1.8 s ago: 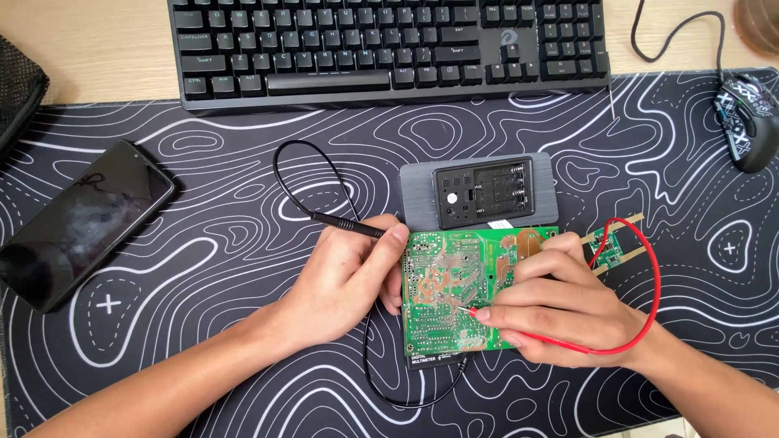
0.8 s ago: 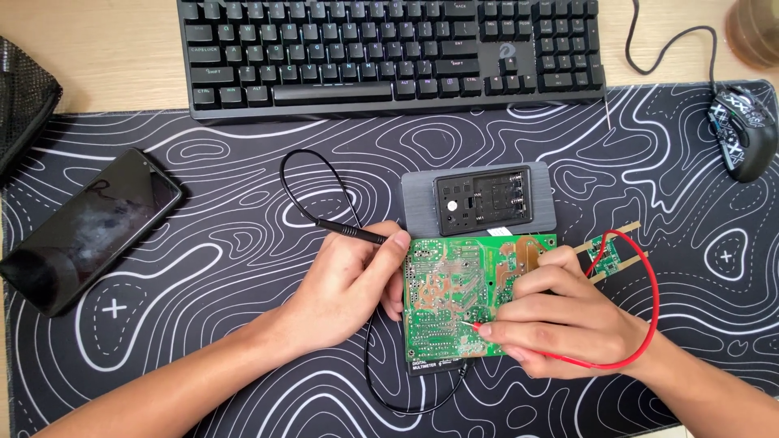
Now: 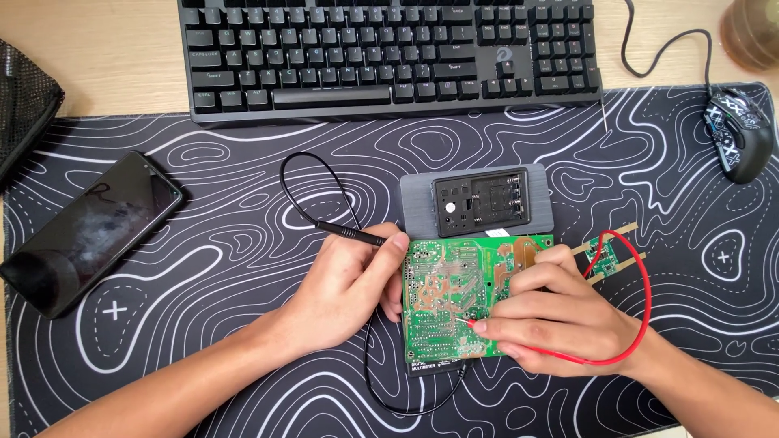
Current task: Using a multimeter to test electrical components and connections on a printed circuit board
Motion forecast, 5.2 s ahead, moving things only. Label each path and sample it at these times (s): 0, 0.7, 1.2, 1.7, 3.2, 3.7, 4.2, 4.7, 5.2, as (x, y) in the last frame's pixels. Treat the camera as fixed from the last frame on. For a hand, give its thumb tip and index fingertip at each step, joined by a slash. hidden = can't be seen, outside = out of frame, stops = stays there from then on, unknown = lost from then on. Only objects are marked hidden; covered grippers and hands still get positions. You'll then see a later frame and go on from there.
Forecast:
red multimeter probe: (521, 343) (525, 349) (529, 351) (531, 351) (554, 339) (580, 303) (602, 273) (595, 262) (594, 266)
right hand: (498, 341)/(478, 324) (504, 345)/(480, 335) (510, 349)/(484, 340) (512, 351)/(485, 342) (527, 334)/(507, 331) (550, 299)/(528, 294) (573, 263)/(548, 263) (571, 249)/(549, 254) (569, 255)/(545, 259)

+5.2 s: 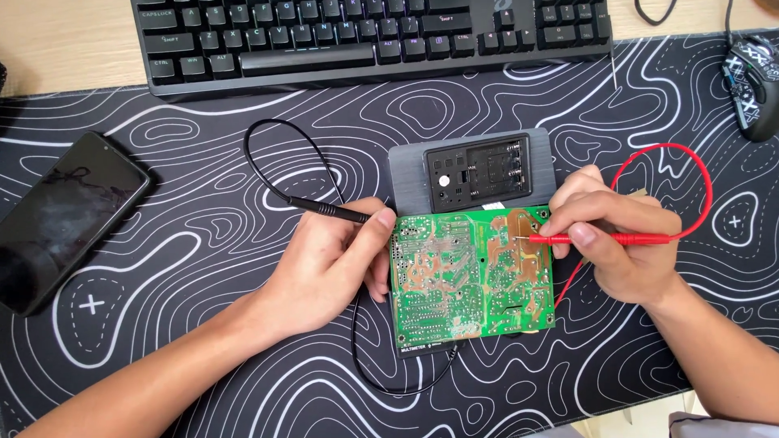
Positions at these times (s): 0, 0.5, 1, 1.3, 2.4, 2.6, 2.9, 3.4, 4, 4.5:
red multimeter probe: (599, 240) (601, 238) (601, 239) (607, 222) (614, 212) (616, 215) (612, 225) (602, 255) (588, 285) (583, 282)
left hand: (388, 213)/(383, 290) (389, 214)/(382, 289) (386, 213)/(382, 286) (387, 214)/(382, 284) (393, 213)/(381, 287) (392, 214)/(381, 285) (394, 216)/(385, 266) (394, 216)/(384, 275) (391, 214)/(380, 287) (399, 222)/(389, 261)
right hand: (571, 229)/(545, 233) (577, 226)/(548, 232) (574, 228)/(547, 233) (589, 207)/(562, 213) (587, 193)/(562, 210) (593, 198)/(566, 215) (586, 209)/(561, 227) (572, 243)/(550, 254) (555, 275)/(535, 280) (547, 272)/(528, 276)

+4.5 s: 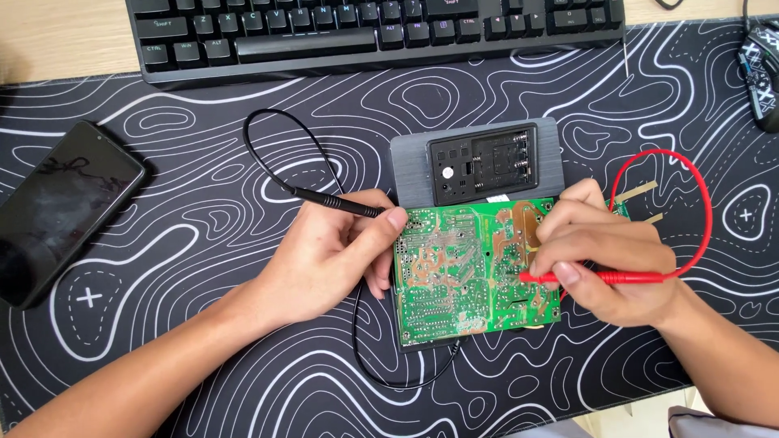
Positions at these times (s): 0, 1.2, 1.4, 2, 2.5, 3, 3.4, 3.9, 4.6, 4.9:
red multimeter probe: (592, 277) (588, 262) (584, 262) (580, 274) (568, 271) (568, 269) (568, 269) (566, 268) (574, 276) (570, 269)
black multimeter probe: (344, 206) (375, 170) stops
left hand: (402, 214)/(391, 255) (438, 346)/(428, 295) (407, 303)/(431, 293) (430, 330)/(430, 293) (432, 342)/(427, 278) (431, 349)/(432, 268) (435, 355)/(446, 265) (429, 355)/(448, 245) (441, 352)/(449, 240) (440, 351)/(448, 239)
right hand: (554, 267)/(535, 271) (558, 269)/(534, 261) (554, 267)/(532, 260) (542, 276)/(530, 263) (530, 272)/(518, 258) (531, 270)/(519, 258) (530, 270)/(519, 257) (529, 271)/(519, 257) (534, 280)/(524, 272) (530, 270)/(518, 260)

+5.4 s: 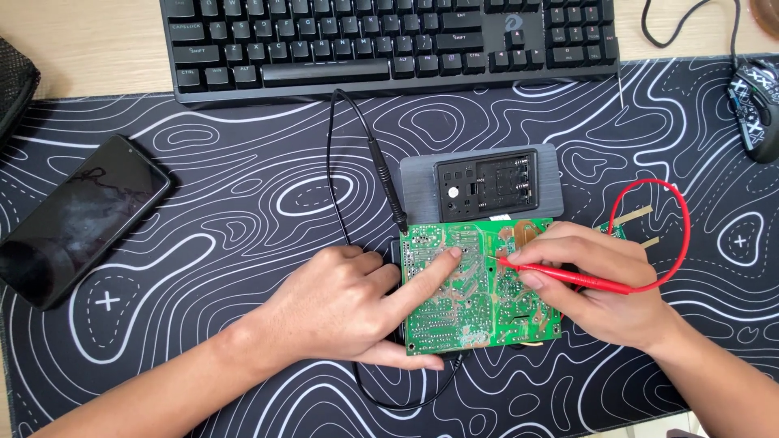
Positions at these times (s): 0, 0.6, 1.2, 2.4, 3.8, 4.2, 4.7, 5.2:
red multimeter probe: (562, 275) (559, 281) (564, 289) (569, 312) (558, 319) (558, 308) (560, 292) (551, 320)
right hand: (527, 277)/(514, 262) (528, 282)/(511, 265) (538, 291)/(516, 279) (540, 314)/(514, 314) (520, 321)/(497, 316) (520, 309)/(511, 302) (523, 291)/(516, 288) (514, 328)/(505, 319)

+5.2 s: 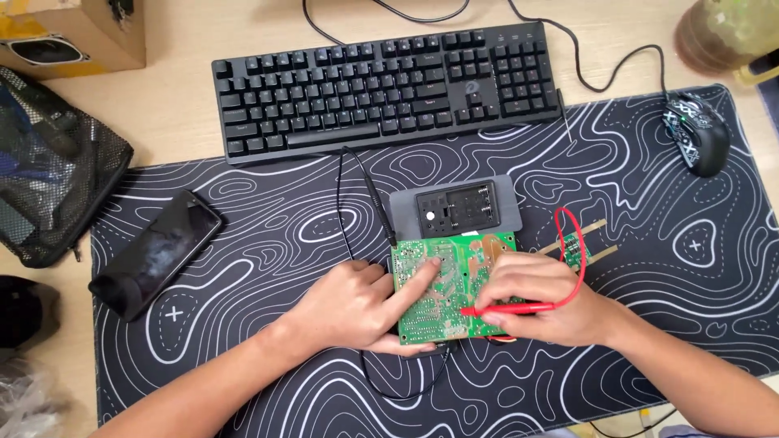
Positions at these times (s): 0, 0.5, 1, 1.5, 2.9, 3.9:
red multimeter probe: (506, 309) (503, 323) (493, 318) (490, 323) (493, 308) (516, 269)
right hand: (479, 317)/(473, 311) (478, 331)/(469, 326) (470, 324)/(461, 319) (467, 327)/(460, 326) (471, 312)/(464, 309) (491, 266)/(487, 266)

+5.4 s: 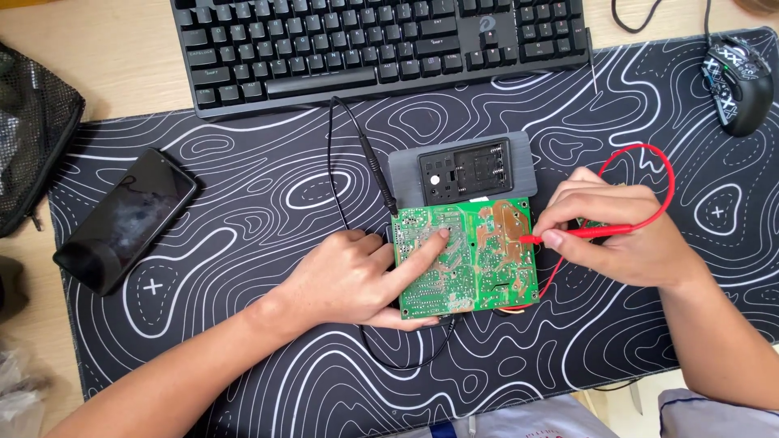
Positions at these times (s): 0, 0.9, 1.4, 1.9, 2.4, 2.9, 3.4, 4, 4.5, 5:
red multimeter probe: (577, 234) (569, 243) (561, 261) (557, 255) (558, 246) (532, 279) (487, 308) (479, 311) (484, 310) (488, 309)
right hand: (542, 238)/(539, 238) (537, 248)/(532, 248) (527, 268)/(523, 272) (525, 259)/(518, 258) (526, 248)/(519, 247) (500, 291)/(494, 279) (468, 309)/(456, 297) (461, 313)/(446, 298) (468, 312)/(450, 301) (470, 309)/(455, 303)

